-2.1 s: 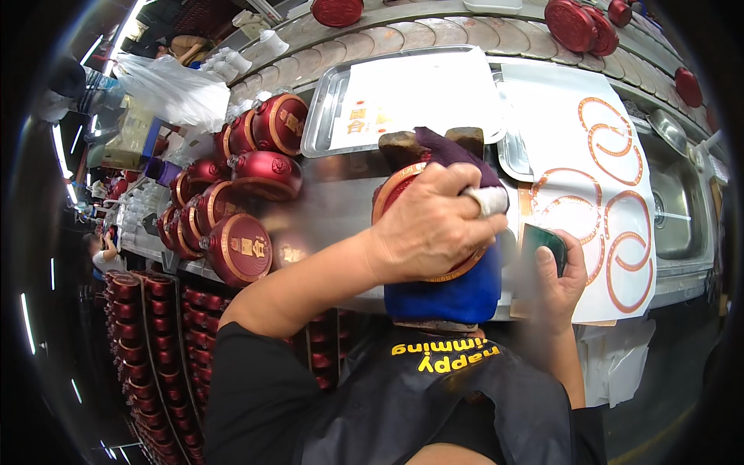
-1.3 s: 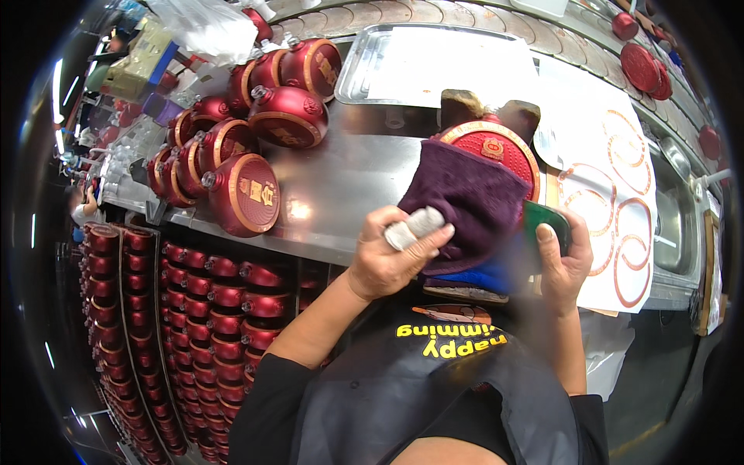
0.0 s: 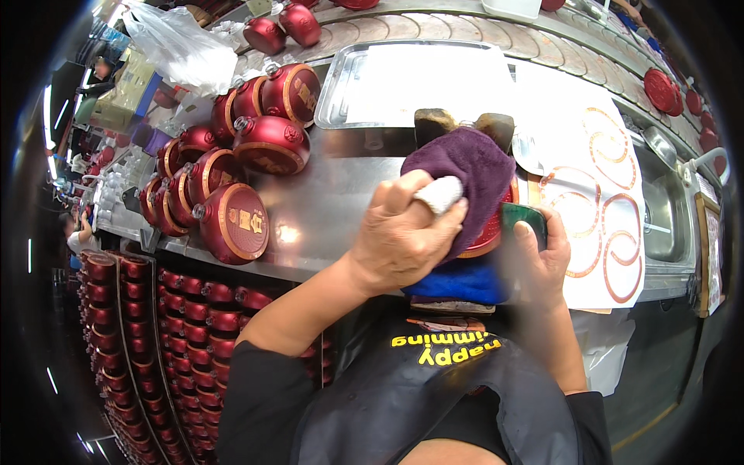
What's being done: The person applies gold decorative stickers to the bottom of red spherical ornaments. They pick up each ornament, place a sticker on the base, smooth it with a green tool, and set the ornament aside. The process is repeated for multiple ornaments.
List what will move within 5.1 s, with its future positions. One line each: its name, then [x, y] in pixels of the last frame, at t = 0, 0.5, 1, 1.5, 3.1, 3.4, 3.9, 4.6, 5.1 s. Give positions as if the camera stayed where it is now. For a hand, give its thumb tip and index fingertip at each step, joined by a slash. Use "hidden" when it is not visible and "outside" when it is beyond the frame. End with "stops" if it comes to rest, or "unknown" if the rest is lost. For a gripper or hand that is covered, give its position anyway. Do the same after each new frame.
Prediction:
purple cloth: [463, 180] [347, 192] stops
green scraper: [523, 224] [525, 228] [550, 225] [588, 215] hidden [532, 209] hidden hidden hidden
round red bottle: [479, 209] [479, 209] [461, 197] [358, 216] [275, 201] stops
round red bottle: hidden hidden hidden hidden [544, 156] [457, 184] [461, 195] [461, 200] [468, 199]
gold character sticker: hidden hidden hidden hidden hidden hidden hidden [479, 54] [496, 68]
left hand: [449, 225]/[466, 205] [438, 282]/[441, 236] [428, 146]/[437, 151] [354, 220]/[324, 181] [473, 164]/[500, 159] [410, 181]/[417, 162] [448, 204]/[408, 162] [455, 226]/[412, 171] [444, 194]/[424, 166]
right hand: [517, 224]/[522, 213] [509, 232]/[521, 213] [546, 219]/[556, 205] [600, 203]/[600, 185] [600, 161]/[551, 84] [533, 182]/[517, 130] [541, 92]/[521, 72] [481, 47]/[484, 43] [520, 55]/[528, 57]

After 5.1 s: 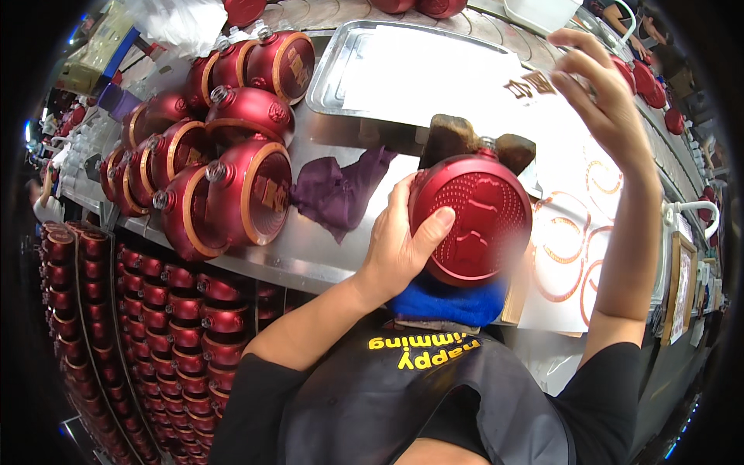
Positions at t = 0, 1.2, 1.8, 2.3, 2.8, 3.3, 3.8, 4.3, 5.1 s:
gold character sticker: [530, 86] [474, 229] [476, 228] [471, 231] [471, 232] [473, 230] [473, 227] [473, 226] [478, 220]
left hand: [450, 212]/[426, 172] [468, 254]/[419, 168] [467, 239]/[423, 167] [481, 203]/[447, 151] [480, 197]/[447, 152] [482, 190]/[449, 152] [460, 243]/[421, 161] [462, 241]/[423, 160] [480, 293]/[493, 217]
right hand: [557, 79]/[562, 83] [486, 196]/[503, 187] [506, 174]/[519, 162] [487, 213]/[513, 170] [489, 215]/[513, 170] [493, 215]/[515, 170] [480, 248]/[531, 186] [481, 245]/[531, 185] [529, 174]/[533, 154]

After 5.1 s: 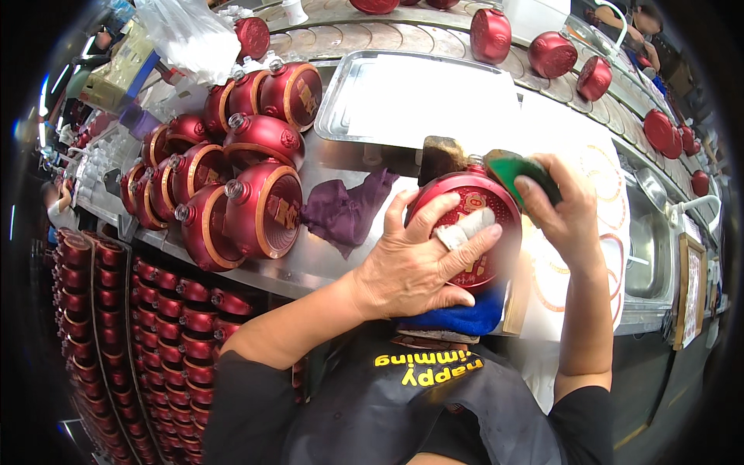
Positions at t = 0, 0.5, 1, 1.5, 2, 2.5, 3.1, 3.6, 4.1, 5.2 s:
green scraper: [522, 179] [478, 284] [537, 226] [528, 212] [535, 220] [511, 198] [469, 284] [534, 263] [511, 260] [621, 206]
gold ring sticker: [600, 173] [600, 173] [600, 173] [600, 173] [600, 173] [600, 173] [600, 173] [597, 175] [595, 176] [564, 251]
left hand: [476, 301]/[486, 229] [430, 249]/[421, 205] [473, 202]/[448, 167] [476, 208]/[449, 165] [476, 201]/[447, 165] [458, 181]/[443, 160] [434, 204]/[429, 180] [455, 321]/[476, 283] [425, 311]/[432, 282] [538, 275]/[538, 251]
right hand: [516, 185]/[519, 166] [487, 285]/[484, 274] [537, 222]/[536, 207] [525, 201]/[519, 179] [535, 206]/[530, 188] [509, 211]/[505, 188] [484, 299]/[480, 299] [537, 267]/[533, 247] [611, 164]/[623, 177] [588, 250]/[596, 249]

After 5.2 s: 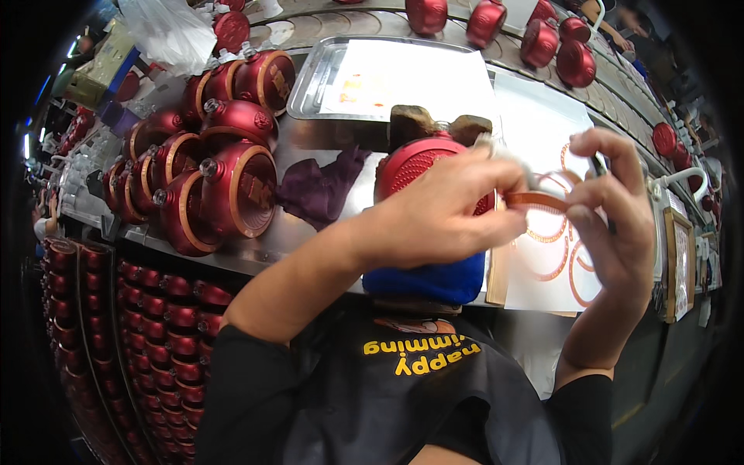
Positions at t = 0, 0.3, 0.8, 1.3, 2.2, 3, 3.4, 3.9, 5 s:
green scraper: [598, 166] [534, 192] hidden hidden hidden hidden hidden [490, 162] [491, 162]
gold ring sticker: [538, 202] [465, 202] [436, 184] [435, 178] [429, 180] [426, 179] [422, 179] [410, 184] [413, 185]
left hand: [514, 229]/[513, 207] [433, 211]/[424, 211] [419, 148]/[401, 152] [408, 147]/[395, 154] unknown
right hand: [564, 200]/[573, 199] [505, 201]/[512, 204] [478, 159]/[496, 170] [475, 162]/[471, 137] [464, 183]/[462, 152] [465, 181]/[460, 151] [462, 178]/[459, 145] [448, 181]/[438, 146] [447, 183]/[436, 146]

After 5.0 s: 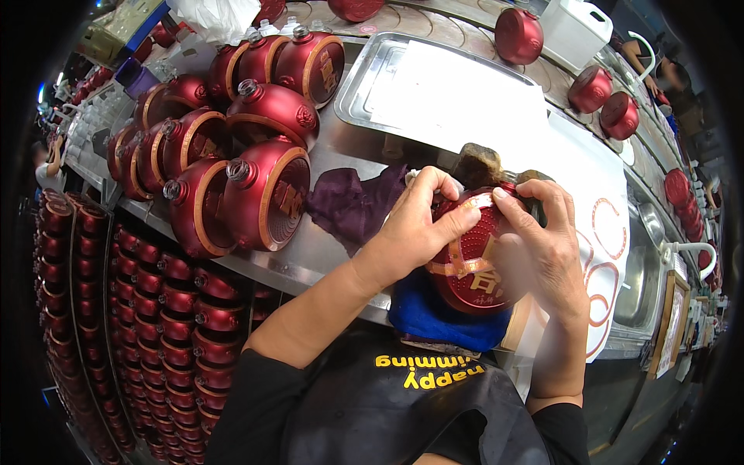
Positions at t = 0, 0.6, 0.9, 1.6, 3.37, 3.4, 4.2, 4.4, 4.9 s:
green scraper: [534, 209] [532, 207] [529, 209] [529, 208] [532, 210] [533, 211] [515, 256] [534, 267] [589, 270]
gold ring sticker: [470, 235] [469, 235] [468, 234] [470, 233] [468, 233] [468, 234] [468, 233] [471, 236] [492, 243]
left hand: [470, 207]/[450, 200] [468, 200]/[456, 198] [455, 229]/[451, 192] [465, 246]/[458, 187] [445, 240]/[446, 190] [444, 238]/[445, 190] [443, 233]/[449, 190] [446, 235]/[445, 187] [453, 257]/[439, 186]
right hand: [500, 235]/[499, 196] [497, 236]/[499, 195] [495, 237]/[495, 196] [502, 234]/[496, 194] [498, 238]/[499, 195] [496, 244]/[497, 201] [487, 272]/[479, 259] [503, 285]/[498, 276] [561, 295]/[557, 280]

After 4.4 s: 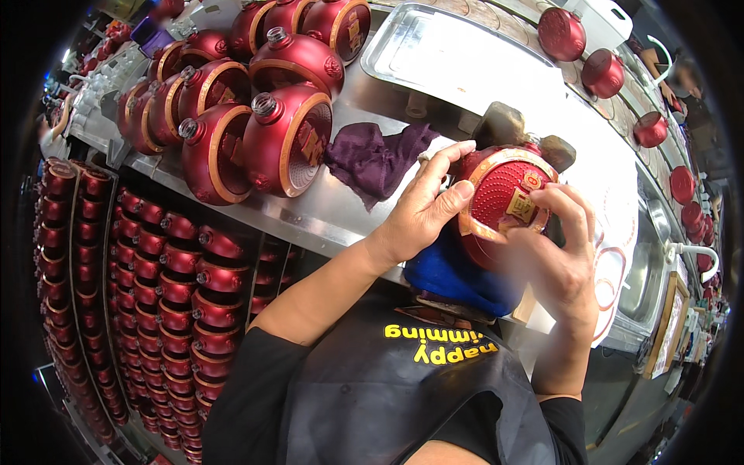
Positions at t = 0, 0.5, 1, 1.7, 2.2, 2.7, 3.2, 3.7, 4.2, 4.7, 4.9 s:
green scraper: [555, 229] [603, 244] hidden hidden hidden hidden hidden hidden hidden hidden hidden
round red bottle: [505, 208] [507, 209] [510, 208] [516, 208] [517, 213] [519, 215] [518, 215] [514, 214] [520, 220] stops
gold ring sticker: [494, 193] [512, 206] [507, 199] [523, 197] [526, 206] [525, 211] [529, 216] [522, 212] [524, 222] stops
left hand: [470, 189]/[468, 146] [476, 211]/[462, 145] [476, 220]/[461, 140] [529, 213]/[530, 160] [534, 221]/[541, 170] [541, 230]/[547, 178] [537, 232]/[551, 182] [534, 220]/[543, 171] [543, 244]/[557, 196] stops
right hand: [522, 247]/[520, 234] [575, 268]/[573, 251] [588, 230]/[593, 202] [550, 209]/[548, 191] [552, 233]/[556, 237] [545, 234]/[551, 222] [540, 283]/[546, 272] [535, 248]/[549, 213] [529, 263]/[546, 229] [516, 280]/[535, 242] [522, 269]/[546, 231]

